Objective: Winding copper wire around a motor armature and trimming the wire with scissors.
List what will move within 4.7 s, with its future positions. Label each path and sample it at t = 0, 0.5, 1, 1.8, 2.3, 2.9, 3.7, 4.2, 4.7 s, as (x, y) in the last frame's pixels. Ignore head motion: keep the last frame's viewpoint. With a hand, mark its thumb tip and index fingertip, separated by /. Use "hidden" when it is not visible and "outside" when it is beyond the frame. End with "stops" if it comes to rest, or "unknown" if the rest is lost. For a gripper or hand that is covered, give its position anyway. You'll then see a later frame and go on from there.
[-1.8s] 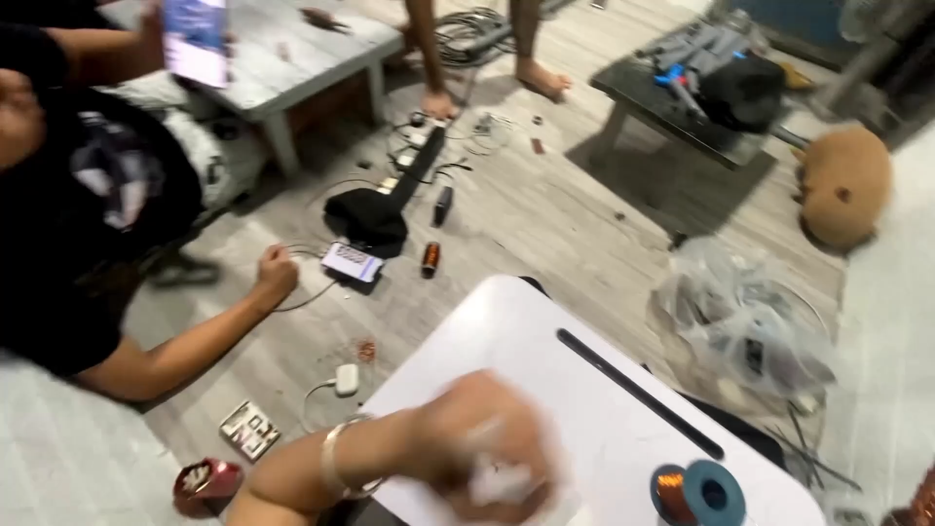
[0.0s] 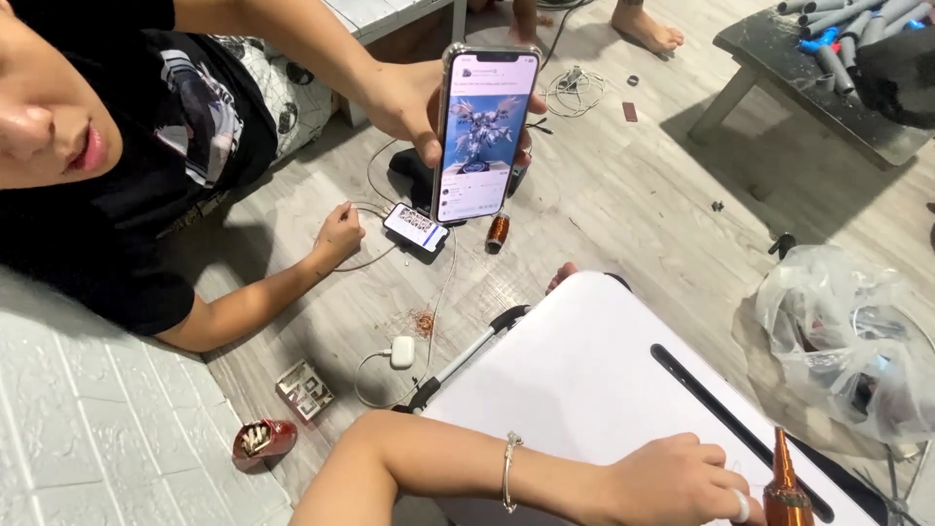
copper-wound motor armature: hidden hidden hidden outside outside outside outside (732, 520) (723, 515)
left hand: (727, 517)/(742, 516) outside outside outside outside outside outside outside (733, 487)/(753, 480)

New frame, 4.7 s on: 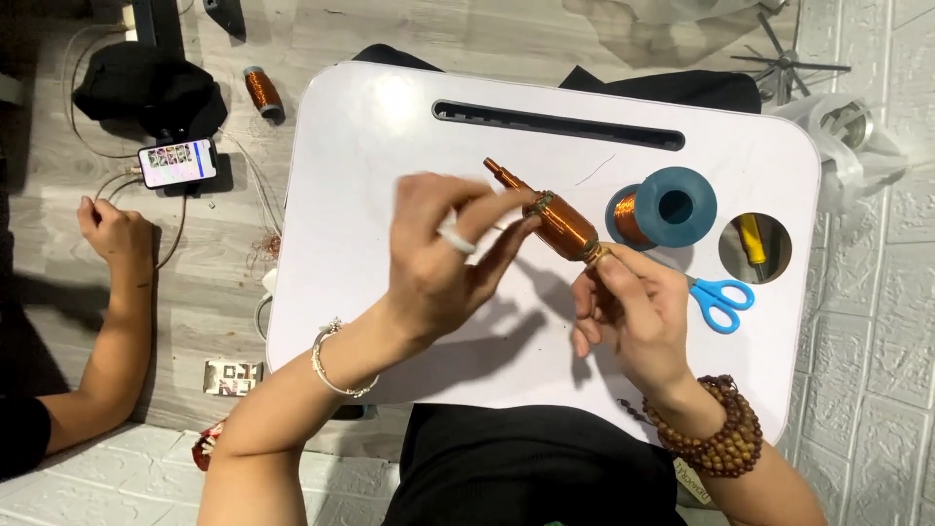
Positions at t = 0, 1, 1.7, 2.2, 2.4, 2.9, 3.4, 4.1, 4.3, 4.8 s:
copper-wound motor armature: (561, 225) (569, 213) (543, 213) (550, 223) (555, 227) (558, 241) (545, 227) (553, 246) stops
thin copper wire strand: hidden (567, 259) (578, 241) (585, 229) (590, 236) (598, 248) (602, 260) (585, 280) (586, 256) (577, 279)
left hand: (527, 210)/(530, 192) (552, 249)/(556, 247) (556, 250)/(565, 228) (552, 258)/(567, 231) (555, 268)/(560, 235) (557, 296)/(565, 237) (546, 269)/(563, 234) (550, 278)/(576, 233) (557, 291)/(580, 225) (555, 280)/(572, 217)
right hand: (609, 260)/(574, 257) (608, 258)/(578, 286) (585, 258)/(540, 266) (575, 246)/(575, 246) (577, 263)/(579, 261) (599, 259)/(605, 249) (650, 257)/(653, 252) (585, 268)/(604, 246) (582, 259)/(577, 256) (588, 270)/(581, 272)

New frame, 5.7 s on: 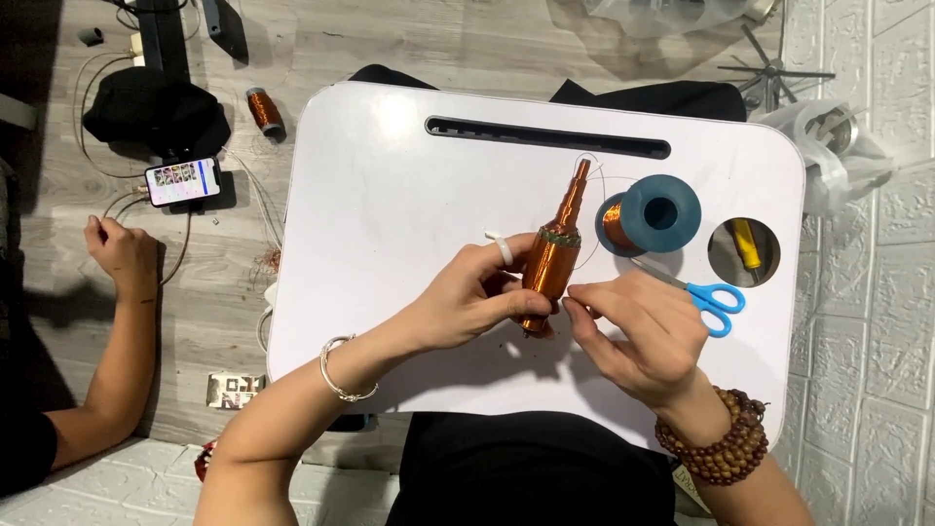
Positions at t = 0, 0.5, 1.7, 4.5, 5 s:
copper-wound motor armature: (551, 264) (557, 271) (559, 277) (500, 206) (500, 206)
thin copper wire strand: (587, 259) (595, 272) (594, 289) hidden hidden
left hand: (547, 306)/(566, 246) (550, 316)/(569, 249) (554, 321)/(567, 252) (518, 264)/(527, 268) (521, 279)/(530, 278)
right hand: (567, 290)/(565, 290) (567, 293)/(571, 290) (592, 321)/(607, 280) unknown

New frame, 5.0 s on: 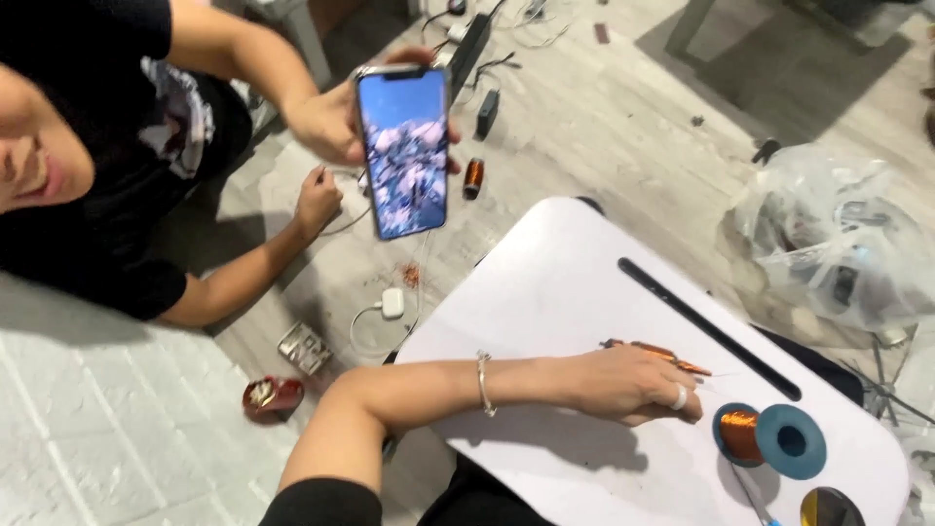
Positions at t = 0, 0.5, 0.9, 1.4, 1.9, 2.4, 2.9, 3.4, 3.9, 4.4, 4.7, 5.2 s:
thin copper wire strand: hidden hidden (745, 468) (750, 468) (719, 495) (728, 513) (741, 505) (758, 471) (742, 461) (717, 449) (715, 452) (730, 459)
left hand: (677, 420)/(684, 424) (697, 433)/(700, 435) (717, 454)/(727, 455) (730, 455)/(733, 457) (704, 499)/(691, 486) (684, 518)/(665, 495) (697, 494)/(675, 476) (710, 449)/(712, 459) (743, 448)/(744, 470) (730, 436)/(727, 459) (730, 434)/(726, 460) (728, 451)/(729, 463)

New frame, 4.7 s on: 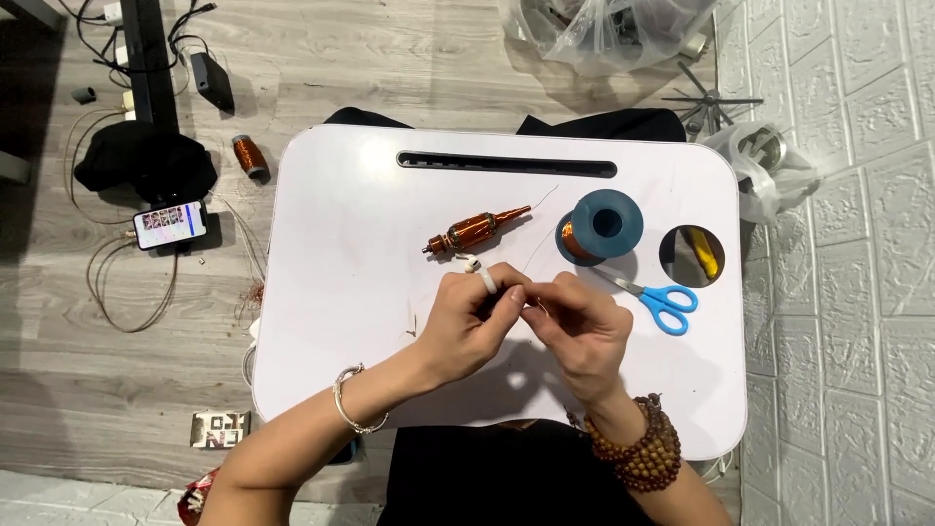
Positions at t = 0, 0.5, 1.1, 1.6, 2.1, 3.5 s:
thin copper wire strand: (526, 300) (537, 298) (569, 294) (612, 294) (589, 286) (654, 338)
left hand: (519, 280)/(533, 302) (528, 295)/(536, 303) (531, 300)/(544, 302) (523, 309)/(530, 309) (531, 292)/(538, 291) (557, 350)/(554, 344)
right hand: (524, 308)/(529, 283) (533, 298)/(537, 290) (599, 286)/(599, 287) (711, 294)/(716, 291) (690, 325)/(694, 298) (879, 355)/(859, 337)

